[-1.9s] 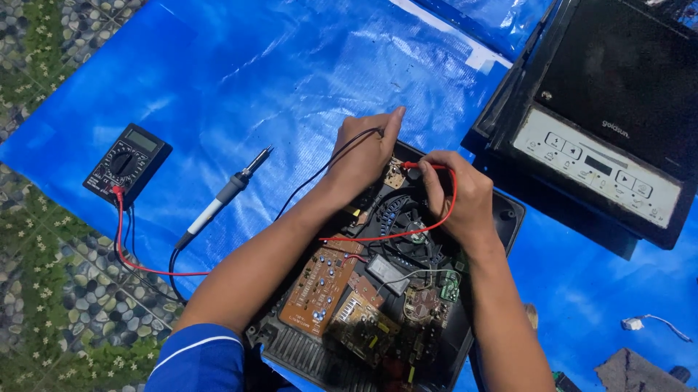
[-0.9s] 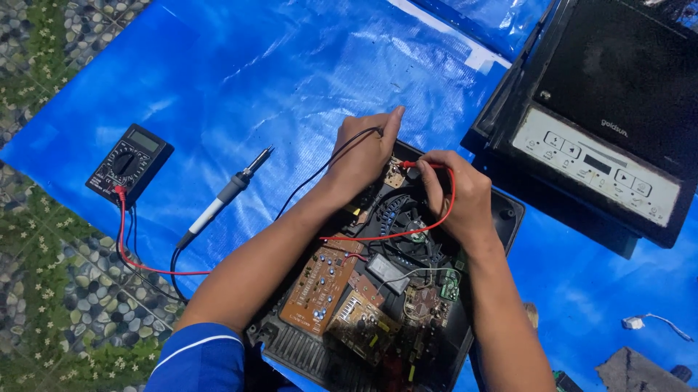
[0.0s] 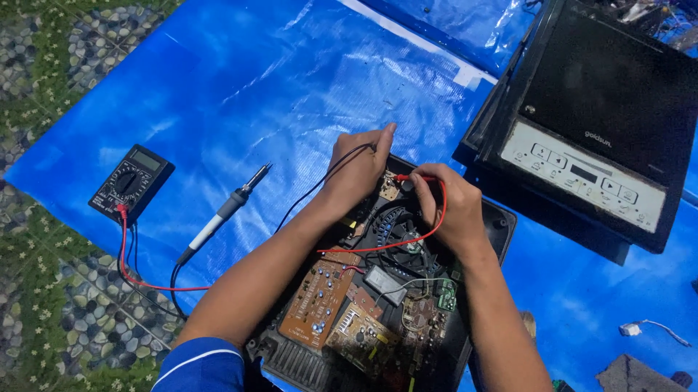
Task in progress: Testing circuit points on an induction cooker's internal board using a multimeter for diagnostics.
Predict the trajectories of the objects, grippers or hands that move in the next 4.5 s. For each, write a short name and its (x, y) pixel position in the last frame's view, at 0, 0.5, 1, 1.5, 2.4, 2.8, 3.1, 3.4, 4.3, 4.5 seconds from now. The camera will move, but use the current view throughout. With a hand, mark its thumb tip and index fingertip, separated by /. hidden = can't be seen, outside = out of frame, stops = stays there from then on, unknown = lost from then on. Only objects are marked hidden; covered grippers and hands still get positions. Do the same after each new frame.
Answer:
black multimeter probe: (373, 149) (373, 152) (376, 152) (375, 157) (373, 165) (374, 170) (373, 172) (371, 173) (369, 170) (367, 167)
left hand: (390, 123)/(378, 163) (391, 125)/(379, 165) (397, 130)/(387, 166) (395, 134)/(383, 170) (394, 139)/(385, 171) (393, 146)/(389, 171) (384, 149)/(386, 169) (382, 150)/(385, 173) (379, 146)/(377, 180) (377, 146)/(377, 180)

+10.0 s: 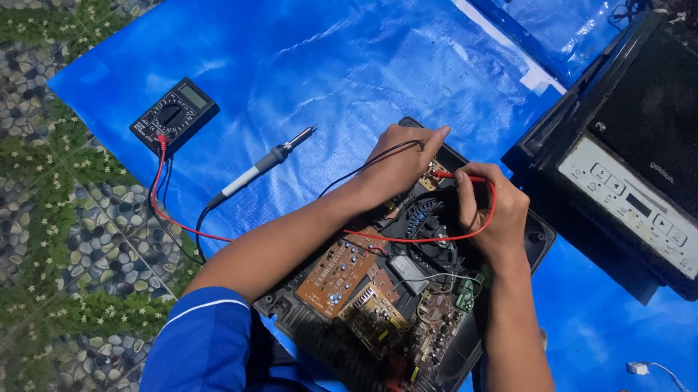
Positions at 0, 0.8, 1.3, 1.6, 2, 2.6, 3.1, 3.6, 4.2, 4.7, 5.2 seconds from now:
red multimeter probe: (453, 175) (451, 177) (451, 177) (451, 176) (452, 177) (455, 176) (457, 166) (465, 162) (468, 161) (479, 154) (478, 154)
black multimeter probe: (422, 146) (422, 148) (422, 146) (421, 145) (423, 146) (423, 145) (420, 136) (425, 132) (427, 128) (433, 120) (434, 114)
left hand: (444, 125)/(420, 164) (446, 126)/(424, 164) (444, 124)/(426, 162) (444, 124)/(425, 162) (445, 123)/(423, 162) (446, 122)/(420, 161) (448, 116)/(429, 148) (453, 113)/(435, 145) (457, 109)/(435, 143) (465, 99)/(447, 133) (463, 95)/(448, 125)
right hand: (461, 173)/(460, 174) (461, 173)/(459, 174) (463, 172)/(461, 173) (463, 171)/(461, 173) (465, 171)/(463, 173) (465, 171)/(464, 173) (466, 165)/(464, 162) (471, 162)/(470, 159) (472, 160)/(472, 156) (481, 155)/(481, 150) (484, 152)/(484, 148)

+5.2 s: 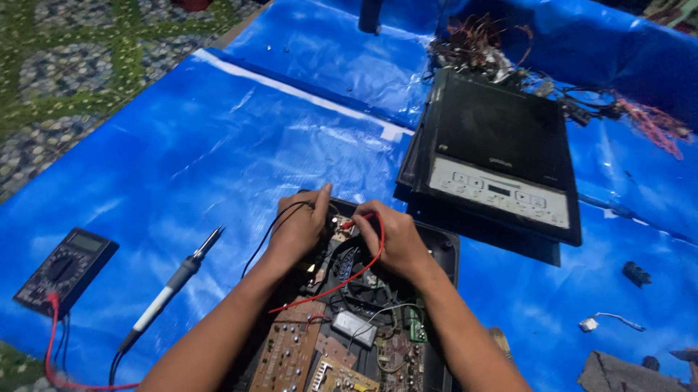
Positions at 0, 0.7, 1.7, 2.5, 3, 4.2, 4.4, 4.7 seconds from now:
red multimeter probe: (353, 222) (355, 223) (356, 220) (353, 220) (360, 212) (311, 132) (301, 134) (223, 147)
black multimeter probe: (313, 207) (316, 205) (284, 197) (284, 198) (279, 193) (303, 197) (296, 199) (268, 184)
left hand: (325, 186)/(330, 211) (325, 183)/(329, 215) (284, 168)/(295, 204) (278, 162)/(292, 199) (265, 158)/(285, 194) (314, 198)/(318, 215) (302, 188)/(305, 217) (262, 163)/(283, 185)
right hand: (356, 219)/(356, 216) (359, 216)/(359, 217) (362, 213)/(363, 214) (362, 214)/(360, 215) (371, 209)/(370, 210) (308, 165)/(291, 165) (305, 165)/(282, 166) (319, 181)/(308, 166)

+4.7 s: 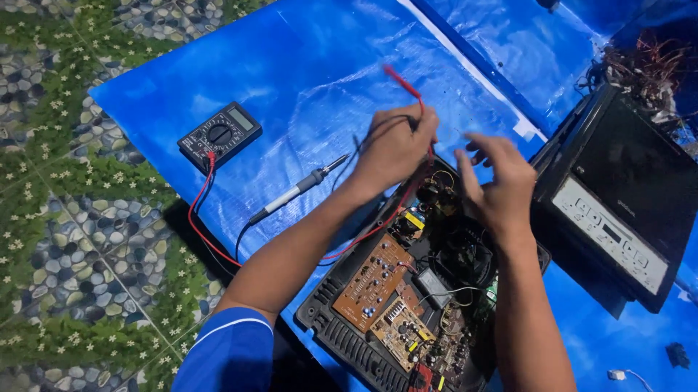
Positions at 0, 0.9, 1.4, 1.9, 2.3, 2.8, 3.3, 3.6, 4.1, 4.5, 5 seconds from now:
red multimeter probe: (401, 82) (394, 63) (394, 63) (390, 62) (389, 61) (389, 62) (389, 64) (391, 66) (400, 76) (438, 120) (471, 157)
black multimeter probe: (422, 135) (409, 123) (408, 124) (407, 124) (405, 123) (404, 124) (405, 126) (405, 127) (411, 134) (433, 160) (443, 169)
left hand: (433, 115)/(431, 142) (414, 93)/(416, 131) (415, 92)/(418, 132) (414, 92)/(415, 132) (412, 90)/(415, 129) (411, 90)/(414, 129) (413, 93)/(414, 131) (411, 95)/(415, 132) (418, 107)/(422, 139) (447, 152)/(442, 178) (461, 156)/(443, 193)
right hand: (460, 152)/(462, 135) (450, 189)/(447, 176) (443, 184)/(443, 178) (443, 177)/(441, 176) (434, 177)/(435, 175) (439, 185)/(437, 184) (432, 191)/(433, 187) (431, 191)/(432, 188) (447, 173)/(445, 162) (460, 152)/(466, 113) (473, 161)/(470, 151)

